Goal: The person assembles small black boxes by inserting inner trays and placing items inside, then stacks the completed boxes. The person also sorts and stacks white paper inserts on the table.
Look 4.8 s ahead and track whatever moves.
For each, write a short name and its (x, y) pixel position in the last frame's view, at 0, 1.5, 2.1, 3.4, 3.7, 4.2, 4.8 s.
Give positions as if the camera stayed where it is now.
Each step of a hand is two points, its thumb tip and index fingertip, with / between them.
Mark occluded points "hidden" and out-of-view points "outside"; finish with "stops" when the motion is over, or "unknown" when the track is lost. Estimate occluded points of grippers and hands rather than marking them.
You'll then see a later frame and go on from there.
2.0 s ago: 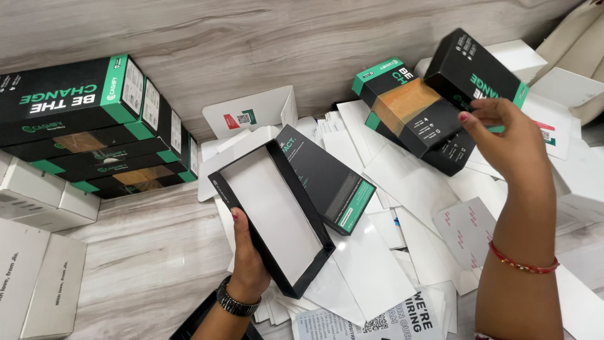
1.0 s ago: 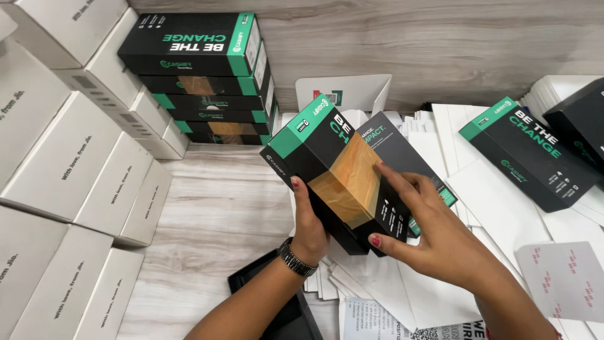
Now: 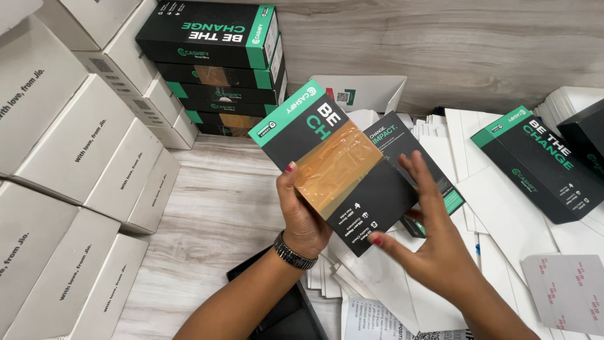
black and green box lid with brown tape: (332, 168) (202, 8) (197, 4) (206, 24) stops
black box base with white interior and printed underside: (411, 165) (411, 165) (411, 165) (435, 166) (391, 177) (324, 131) (260, 112)
black box tray: (281, 304) (281, 304) (281, 304) (281, 304) (281, 304) (297, 309) (372, 255)
left hand: (291, 166)/(326, 150) (248, 114)/(219, 78) (269, 139)/(255, 106) (349, 169)/(352, 142) (380, 191)/(376, 183) (297, 133)/(324, 130) (210, 118)/(251, 91)
right hand: (370, 242)/(413, 158) (229, 46)/(208, 24) (223, 36)/(187, 20) (448, 211)/(433, 168) (448, 203)/(415, 202) (341, 334)/(336, 317) (431, 329)/(427, 321)

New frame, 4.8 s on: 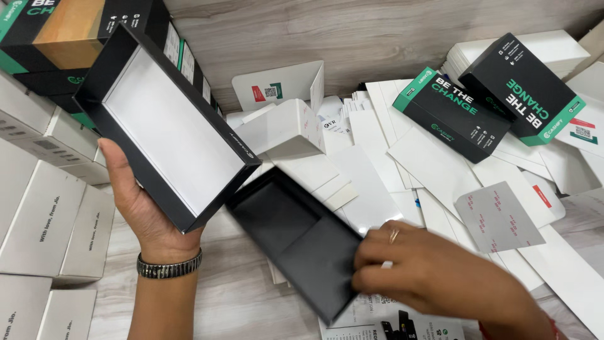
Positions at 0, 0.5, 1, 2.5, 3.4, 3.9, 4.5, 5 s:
black box base with white interior and printed underside: (167, 129) (289, 166) (320, 191) (282, 141) hidden hidden hidden hidden
black and green Cashify box lid: (451, 115) (451, 115) (447, 121) (322, 153) (266, 94) (101, 11) (96, 2) (88, 9)
black box tray: (300, 244) (338, 223) stops
left hand: (105, 147)/(151, 110) (238, 161)/(289, 140) (274, 177)/(322, 174) (297, 152)/(302, 124) (194, 118)/(202, 93) (104, 74)/outside (116, 32)/outside (188, 107)/(140, 71)
right hand: (370, 297)/(365, 290) (430, 143)/(456, 107) (440, 140)/(488, 118) (323, 197)/(340, 124) (327, 143)/(316, 133) (147, 5)/(177, 13) (122, 28)/outside (245, 102)/(239, 58)

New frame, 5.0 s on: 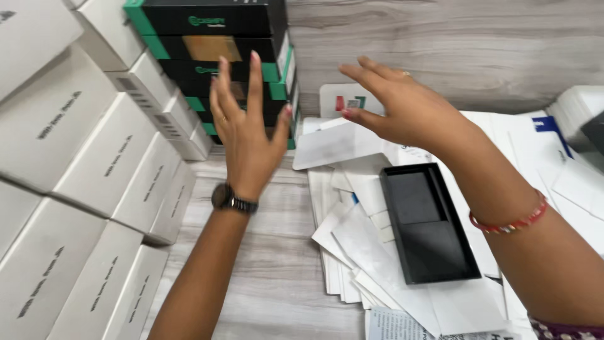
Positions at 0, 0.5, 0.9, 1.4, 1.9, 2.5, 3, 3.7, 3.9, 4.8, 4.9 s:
black and green Cashify box lid: (595, 130) (595, 130) outside outside (441, 212) (412, 210) (402, 210) (355, 197) (377, 203) outside outside
black box tray: (428, 223) (449, 220) (433, 244) (436, 248) (379, 217) (365, 207) (366, 191) hidden hidden hidden hidden
left hand: (291, 110)/(262, 73) (431, 227)/(414, 198) (411, 206)/(432, 217) (394, 203)/(436, 214) (371, 192)/(399, 180) (370, 186)/(383, 169) (370, 190)/(370, 165) (294, 178)/(337, 155) (318, 167)/(329, 143) (290, 136)/(248, 99) (291, 143)/(257, 110)
right hand: (347, 115)/(349, 71) (468, 217)/(474, 194) outside outside (428, 245)/(435, 166) (416, 247)/(419, 170) (401, 251)/(411, 172) (384, 292)/(391, 221) (411, 261)/(422, 216) (258, 30)/outside (246, 29)/outside

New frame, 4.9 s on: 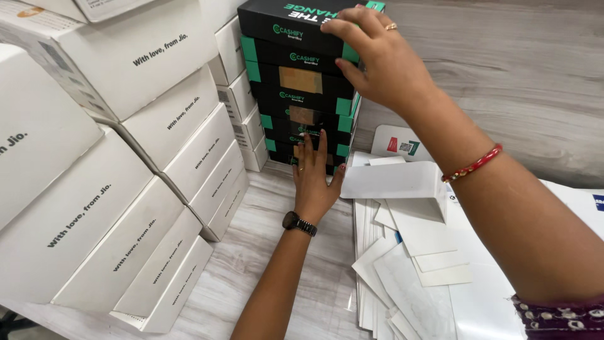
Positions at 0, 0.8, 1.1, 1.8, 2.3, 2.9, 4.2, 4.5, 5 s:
folded white paper insert: (394, 181) (389, 178) (406, 191) (305, 201) (287, 203) (278, 189) (289, 188) stops
folded white insert with QR code: (401, 144) (401, 144) (401, 144) (401, 144) (401, 144) (401, 144) (423, 142) (457, 116) (311, 180)
left hand: (346, 165)/(322, 130) (338, 181)/(329, 147) (341, 177)/(331, 149) (328, 221)/(286, 181) (309, 232)/(273, 182) (302, 214)/(287, 186) (314, 214)/(306, 187) (307, 211)/(293, 183) (329, 233)/(280, 182)
right hand: (340, 61)/(329, 28) (395, 176)/(414, 121) (431, 226)/(443, 175) (347, 211)/(340, 173) (322, 184)/(318, 177) (318, 188)/(318, 161) (444, 154)/(477, 141) (499, 128)/(508, 111) (346, 160)/(334, 142)

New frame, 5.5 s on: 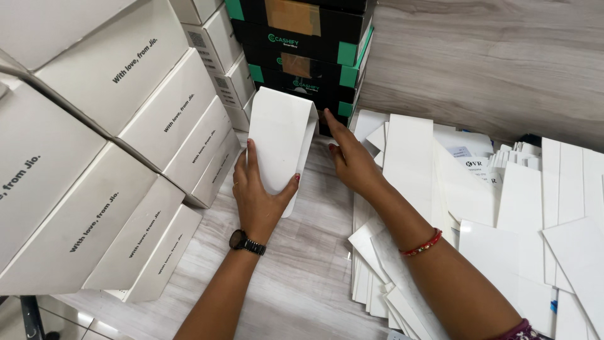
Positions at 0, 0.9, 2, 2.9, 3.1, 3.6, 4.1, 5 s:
folded white insert with QR code: (280, 146) (288, 155) (308, 161) (310, 172) (310, 172) (310, 172) hidden hidden
folded white insert with red-patterned flap: hidden hidden hidden outside outside (434, 213) (300, 160) (301, 165)
left hand: (299, 179)/(249, 140) (303, 200)/(258, 155) (322, 204)/(276, 159) (349, 216)/(337, 175) (399, 274)/(390, 203) (427, 280)/(366, 177) (318, 188)/(275, 142) (325, 194)/(282, 146)
right hand: (332, 149)/(326, 109) (320, 153)/(325, 116) (341, 148)/(341, 144) outside outside (524, 163)/(457, 146) (328, 188)/(327, 160) (329, 198)/(329, 160)

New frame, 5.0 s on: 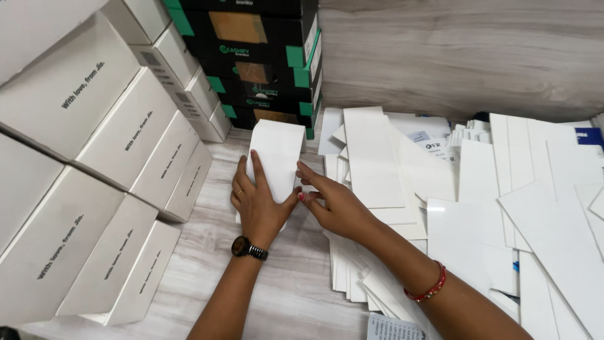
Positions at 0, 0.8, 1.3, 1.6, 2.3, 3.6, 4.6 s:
folded white insert with red-patterned flap: (274, 165) (293, 173) stops
folded white paper insert: hidden outside outside (592, 215) (443, 213) (269, 145) (285, 155)
folded white insert with QR code: outside outside outside outside outside (414, 193) (415, 193)
left hand: (303, 190)/(253, 150) (391, 242)/(394, 208) (384, 235)/(393, 210) (437, 256)/(432, 199) (419, 246)/(440, 210) (270, 164)/(268, 137) (295, 167)/(249, 141)
right hand: (302, 194)/(299, 157) outside outside outside outside (469, 174)/(469, 173) (471, 173)/(472, 168)

